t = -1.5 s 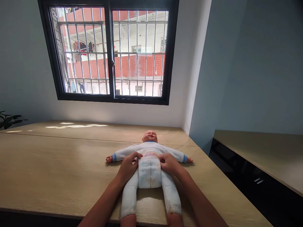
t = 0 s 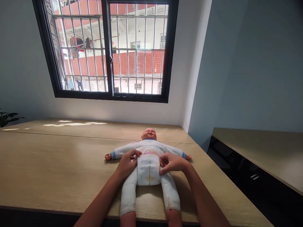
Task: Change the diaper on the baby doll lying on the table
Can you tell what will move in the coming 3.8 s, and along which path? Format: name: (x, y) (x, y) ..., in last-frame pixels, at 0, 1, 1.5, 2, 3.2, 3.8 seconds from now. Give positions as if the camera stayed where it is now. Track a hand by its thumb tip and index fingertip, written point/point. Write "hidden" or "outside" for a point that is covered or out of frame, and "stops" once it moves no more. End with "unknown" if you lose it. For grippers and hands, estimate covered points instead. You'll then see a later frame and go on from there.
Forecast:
left hand: (139, 158)/(139, 158) (139, 158)/(139, 158) (140, 158)/(139, 158) (139, 158)/(139, 158) (148, 152)/(143, 155) (149, 154)/(141, 157)
right hand: (161, 176)/(165, 168) (157, 163)/(166, 163) (159, 161)/(165, 162) unknown

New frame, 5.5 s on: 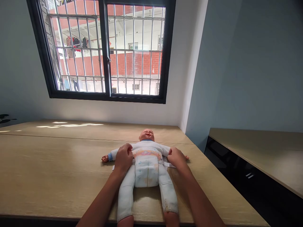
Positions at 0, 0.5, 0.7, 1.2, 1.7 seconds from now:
left hand: (129, 152)/(132, 150) (137, 150)/(137, 150) (137, 151)/(137, 150) (137, 151)/(137, 150) (136, 146)/(137, 153)
right hand: (171, 158)/(169, 156) (165, 156)/(162, 155) (166, 159)/(165, 160) (167, 161)/(167, 160) (153, 161)/(151, 154)

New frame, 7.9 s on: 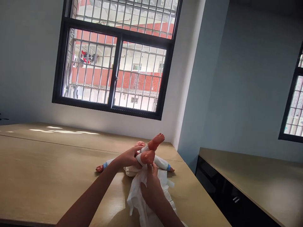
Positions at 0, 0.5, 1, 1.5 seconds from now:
baby doll in white outfit: (137, 165) (139, 166) (139, 165) (140, 157)
white disposable diaper: (148, 197) (149, 203) (149, 210) (138, 205)
left hand: (141, 167)/(148, 154) (141, 165)/(146, 152) (140, 164)/(147, 150) (140, 152)/(145, 144)
right hand: (146, 182)/(146, 160) (142, 191)/(139, 201) (133, 201)/(135, 194) (121, 192)/(128, 183)

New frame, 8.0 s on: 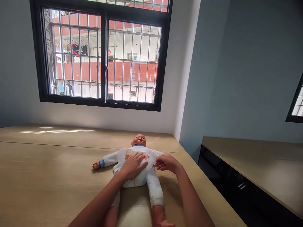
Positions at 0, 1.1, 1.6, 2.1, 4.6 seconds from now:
white disposable diaper: (135, 168) (133, 174) (133, 175) (135, 172) (134, 171)
left hand: (148, 162)/(147, 156) (147, 168)/(146, 159) (147, 164)/(150, 162) (147, 152)/(146, 153) (127, 172)/(124, 176)
right hand: (156, 158)/(156, 162) (162, 169)/(163, 169) (156, 172)/(159, 170) (154, 170)/(158, 169) (149, 177)/(146, 172)

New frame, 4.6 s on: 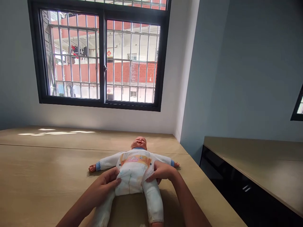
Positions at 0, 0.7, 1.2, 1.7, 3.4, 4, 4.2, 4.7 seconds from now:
left hand: (123, 177)/(120, 181) (128, 168)/(132, 170) (140, 165)/(143, 164) (154, 169)/(153, 173) (154, 176)/(153, 171) (148, 177)/(151, 170) (148, 176)/(152, 168) (149, 174)/(151, 163)
right hand: (147, 181)/(145, 175) (148, 161)/(150, 162) (153, 163)/(156, 161) (161, 169)/(163, 169) unknown

